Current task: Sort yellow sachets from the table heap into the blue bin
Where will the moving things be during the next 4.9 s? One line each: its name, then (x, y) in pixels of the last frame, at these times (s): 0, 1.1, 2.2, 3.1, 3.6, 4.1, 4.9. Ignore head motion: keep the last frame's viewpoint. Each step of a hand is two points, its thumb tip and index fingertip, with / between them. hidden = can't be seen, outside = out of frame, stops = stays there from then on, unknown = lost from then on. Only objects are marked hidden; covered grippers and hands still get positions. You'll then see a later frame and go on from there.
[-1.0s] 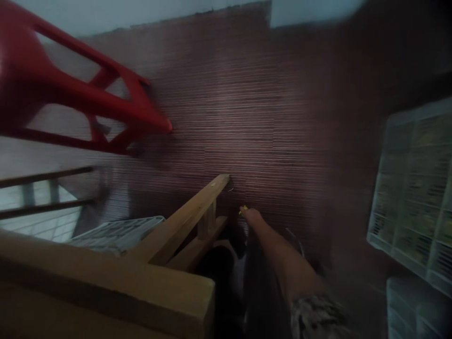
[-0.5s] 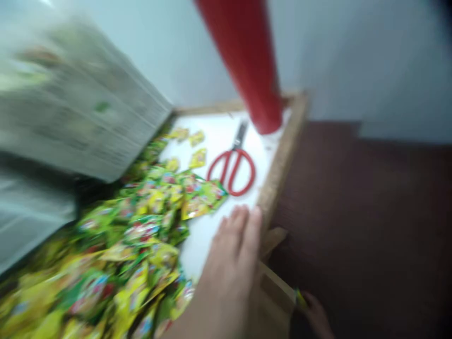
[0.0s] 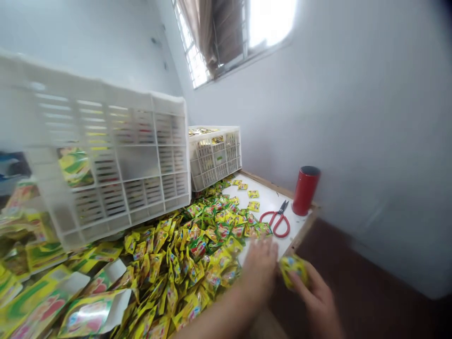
right hand: (289, 271)/(289, 265) (15, 329)/(23, 315) outside outside outside outside outside

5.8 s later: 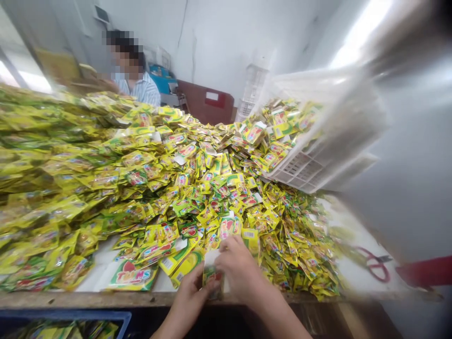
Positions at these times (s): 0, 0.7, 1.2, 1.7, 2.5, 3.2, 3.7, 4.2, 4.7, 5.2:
yellow-green watermelon carton: (213, 273) (222, 271) (209, 266) (206, 265) (210, 267) hidden hidden hidden hidden hidden
yellow-green watermelon carton: (159, 251) (159, 251) (159, 251) (159, 251) (159, 251) (159, 251) (164, 247) (179, 248) (220, 265) (219, 267)
small yellow sachet: hidden hidden hidden hidden hidden hidden hidden (199, 224) (227, 246) hidden
left hand: (221, 278)/(221, 264) (211, 275)/(217, 267) (206, 260)/(208, 256) (203, 255)/(205, 248) (202, 275)/(212, 262) unknown
right hand: (221, 264)/(219, 270) (231, 257)/(229, 264) (215, 257)/(218, 259) (210, 255)/(210, 250) (215, 274)/(207, 263) (209, 221)/(207, 221) (223, 198)/(216, 195) (203, 223)/(205, 219) (230, 249)/(226, 238) (220, 254)/(221, 251)

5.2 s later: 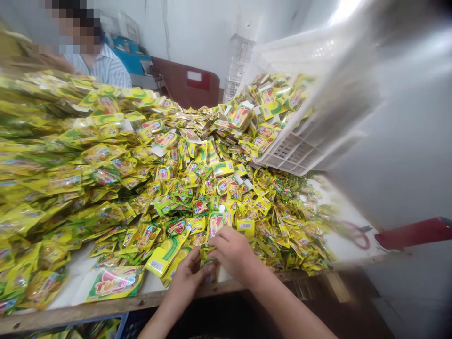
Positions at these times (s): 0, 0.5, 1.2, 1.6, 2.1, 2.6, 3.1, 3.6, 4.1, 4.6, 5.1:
yellow-green watermelon carton: (209, 264) (209, 262) (210, 264) (212, 265) (171, 307) hidden hidden hidden hidden hidden hidden
yellow-green watermelon carton: (165, 253) (165, 253) (165, 253) (165, 253) (165, 253) (165, 253) (154, 241) (200, 257) (199, 259) (209, 269) (206, 261)
small yellow sachet: hidden hidden hidden hidden hidden hidden (201, 203) (206, 234) hidden hidden hidden
left hand: (216, 264)/(214, 249) (212, 264)/(215, 250) (206, 257)/(208, 248) (205, 271)/(212, 259) (167, 296)/(174, 280) (130, 280)/(130, 273) (151, 243)/(153, 230) (196, 254)/(196, 245) (202, 266)/(203, 255) (201, 272)/(208, 262) (201, 254)/(205, 242)
right hand: (209, 250)/(210, 247) (210, 274)/(211, 266) (214, 256)/(212, 251) (218, 266)/(213, 260) (233, 195)/(230, 186) (200, 209)/(203, 202) (198, 205)/(199, 199) (206, 237)/(205, 238) (200, 259)/(203, 263) (215, 265)/(215, 263) (216, 250)/(208, 247)

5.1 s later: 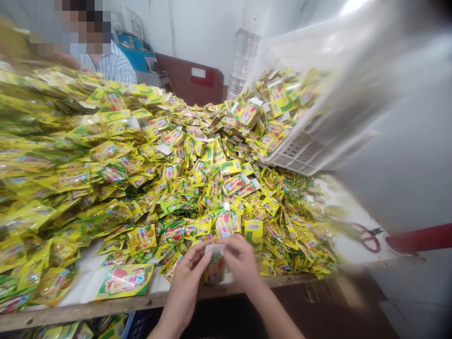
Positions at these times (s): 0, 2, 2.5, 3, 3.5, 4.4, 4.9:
yellow-green watermelon carton: (126, 280) hidden (206, 267) (221, 265) (213, 266) (217, 270) (192, 286)
small green sachet: hidden hidden (230, 229) (227, 256) hidden hidden hidden
right hand: (226, 251)/(218, 248) (212, 208)/(212, 199) (226, 235)/(225, 224) (235, 260)/(229, 258) (220, 266)/(220, 268) (221, 264)/(220, 263) (199, 246)/(199, 235)

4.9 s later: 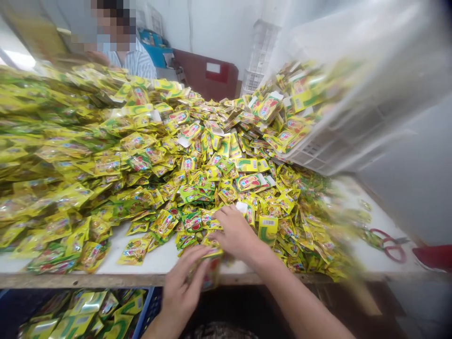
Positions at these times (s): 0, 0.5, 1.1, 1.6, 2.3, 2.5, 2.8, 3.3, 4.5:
yellow-green watermelon carton: (206, 253) (206, 253) (202, 250) (195, 253) (184, 233) (184, 236) (200, 241) (215, 239) (203, 260)
small yellow-green sachet: hidden hidden hidden (212, 220) (212, 232) (208, 232) (222, 216) (217, 232) hidden
left hand: (201, 266)/(206, 254) (173, 269)/(174, 263) (205, 252)/(205, 244) (196, 260)/(189, 257) (198, 237)/(193, 224) (199, 241)/(199, 230) (207, 246)/(201, 227) (220, 245)/(214, 233) (199, 255)/(203, 246)
right hand: (216, 235)/(216, 224) (203, 219)/(191, 216) (194, 226)/(194, 217) (212, 216)/(212, 209) (209, 244)/(209, 229) (203, 253)/(201, 233) (216, 219)/(217, 215) (219, 239)/(216, 237) (205, 254)/(205, 249)

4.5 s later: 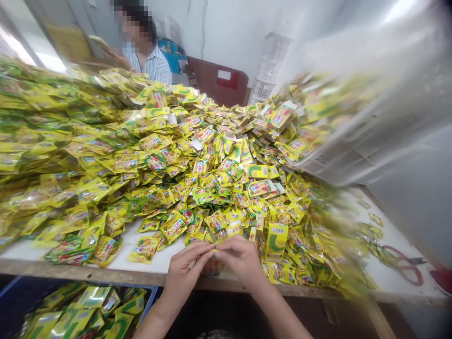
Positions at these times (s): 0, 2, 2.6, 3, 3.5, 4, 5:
yellow-green watermelon carton: hidden (232, 251) (217, 245) (235, 240) (238, 244) (235, 256) (233, 255)
small yellow sachet: hidden hidden (244, 205) (248, 216) (242, 240) hidden hidden
left hand: (209, 256)/(214, 247) (166, 265)/(167, 259) (222, 251)/(224, 238) (238, 243)/(232, 228) (244, 255)/(240, 239) unknown
right hand: (216, 255)/(216, 250) (197, 204)/(193, 191) (235, 208)/(236, 200) (243, 221)/(241, 216) (249, 245)/(239, 244) (246, 258)/(232, 252) (237, 249)/(239, 250)

